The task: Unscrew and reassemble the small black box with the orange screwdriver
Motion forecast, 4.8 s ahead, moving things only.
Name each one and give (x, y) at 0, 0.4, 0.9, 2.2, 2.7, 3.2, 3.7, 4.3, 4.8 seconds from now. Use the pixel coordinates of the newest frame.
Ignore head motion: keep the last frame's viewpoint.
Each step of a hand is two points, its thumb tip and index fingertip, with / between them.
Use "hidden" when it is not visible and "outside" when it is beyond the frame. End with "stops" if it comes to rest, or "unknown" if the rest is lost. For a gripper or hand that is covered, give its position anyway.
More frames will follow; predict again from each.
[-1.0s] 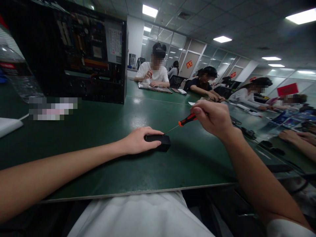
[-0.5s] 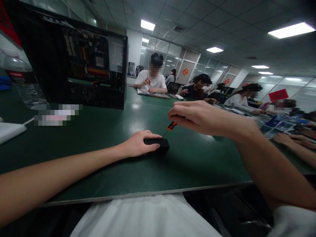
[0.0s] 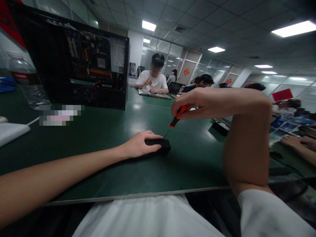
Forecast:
orange and black screwdriver: (176, 119) (178, 119) (177, 118) (173, 118) (174, 118) (174, 118) (171, 117) stops
right hand: (180, 119)/(175, 121) (185, 117)/(177, 119) (182, 113)/(175, 116) (174, 115)/(171, 117) (172, 115)/(170, 118) (175, 117)/(168, 118) (171, 117)/(165, 118) (170, 116)/(162, 118) (172, 119)/(162, 117)

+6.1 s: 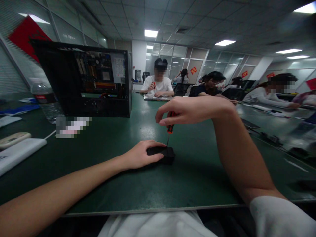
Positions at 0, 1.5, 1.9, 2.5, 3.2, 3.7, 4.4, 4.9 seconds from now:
orange and black screwdriver: (170, 127) (164, 129) (163, 132) stops
left hand: (164, 157)/(167, 148) (163, 160)/(163, 149) (164, 160)/(163, 150) (162, 162)/(164, 145) (159, 159)/(160, 155) stops
right hand: (161, 126)/(159, 126) (164, 130)/(160, 130) (162, 133)/(158, 132) (160, 131)/(157, 132) (167, 133)/(156, 135) (167, 133)/(158, 134) (163, 132)/(157, 133) (161, 130)/(157, 126)

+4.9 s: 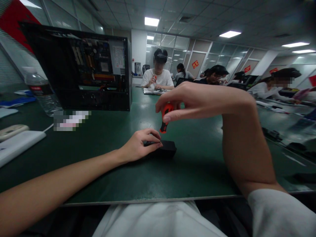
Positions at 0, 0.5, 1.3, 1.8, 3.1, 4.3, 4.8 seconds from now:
orange and black screwdriver: (164, 126) (164, 123) (163, 124) (162, 124) (183, 130) (172, 143) (172, 143)
small black box with circuit board: (163, 149) (163, 149) (163, 149) (163, 149) (158, 152) stops
flat black box lid: (163, 145) (163, 145) (163, 145) (163, 145) (158, 149) stops
left hand: (162, 145)/(163, 148) (161, 146)/(161, 147) (162, 146)/(160, 148) (162, 146)/(159, 147) (165, 159)/(166, 147) (166, 159)/(166, 147) (167, 166)/(166, 147)
right hand: (164, 122)/(159, 118) (163, 118)/(156, 114) (166, 122)/(152, 113) (165, 125)/(156, 119) (187, 132)/(181, 135) (172, 149)/(169, 140) (169, 148)/(172, 140)

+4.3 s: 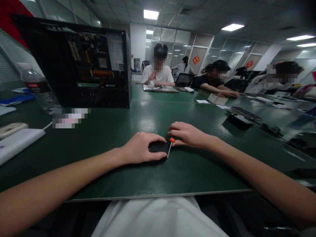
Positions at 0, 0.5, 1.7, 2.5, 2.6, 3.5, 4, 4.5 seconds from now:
orange and black screwdriver: (172, 140) (172, 140) (187, 135) (187, 134) (182, 136) (172, 137) stops
flat black box lid: (158, 146) (159, 147) (158, 146) (156, 142) (156, 142) (153, 140) (155, 139) (162, 141)
left hand: (166, 156)/(166, 144) (167, 163)/(166, 144) (166, 156)/(165, 144) (165, 149)/(162, 139) (164, 149)/(162, 139) (150, 152)/(156, 138) (153, 147)/(155, 137) (159, 150)/(161, 139)
right hand: (172, 146)/(169, 137) (169, 145)/(172, 137) (184, 133)/(193, 132) (179, 135)/(189, 134) (176, 140)/(185, 139) (172, 141)/(164, 135) (174, 142)/(165, 138) (178, 140)/(166, 136)

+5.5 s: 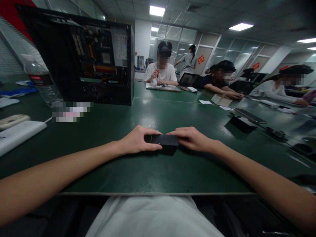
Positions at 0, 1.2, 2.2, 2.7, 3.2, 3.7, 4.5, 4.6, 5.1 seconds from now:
orange and black screwdriver: (178, 136) (180, 133) (162, 156) (150, 171) stops
small black box with circuit board: (164, 145) (162, 144) (162, 142) (236, 127) (248, 133) (262, 140) stops
flat black box lid: (163, 140) (161, 138) (144, 128) (155, 133) (168, 158) (169, 155) (254, 120) (277, 108) (267, 132)
left hand: (161, 149)/(163, 138) (161, 145)/(161, 134) (142, 126)/(140, 127) (153, 128)/(153, 130) (163, 152)/(169, 150) (165, 155)/(168, 148) (166, 162)/(156, 167) (166, 161)/(156, 166) (168, 157)/(159, 163)
right hand: (176, 140)/(165, 137) (178, 136)/(173, 133) (166, 149)/(159, 133) (235, 132)/(237, 124) unknown

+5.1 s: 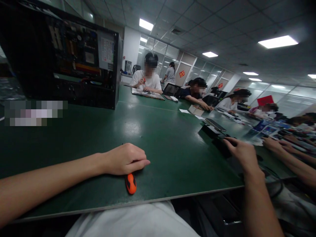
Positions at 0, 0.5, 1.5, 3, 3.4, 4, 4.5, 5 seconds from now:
orange and black screwdriver: (130, 179) (130, 179) (130, 179) (125, 179) (129, 140) (133, 127) (143, 140) (159, 122)
small black box: (209, 131) (209, 131) (209, 131) (210, 132) (208, 131) (140, 154) (138, 157) (141, 151)
left hand: (149, 164)/(140, 171) (149, 164)/(140, 171) (146, 164)/(137, 172) (141, 167)/(126, 168) (135, 127)/(125, 146) (137, 132)/(142, 125) (142, 147)/(146, 144) (141, 156)/(147, 147)
right hand: (223, 141)/(225, 140) (222, 142)/(224, 141) (231, 135)/(229, 136) (213, 126)/(215, 129) (210, 130)/(212, 129) (147, 161)/(141, 155) (143, 144)/(142, 140) (155, 90)/(162, 107)

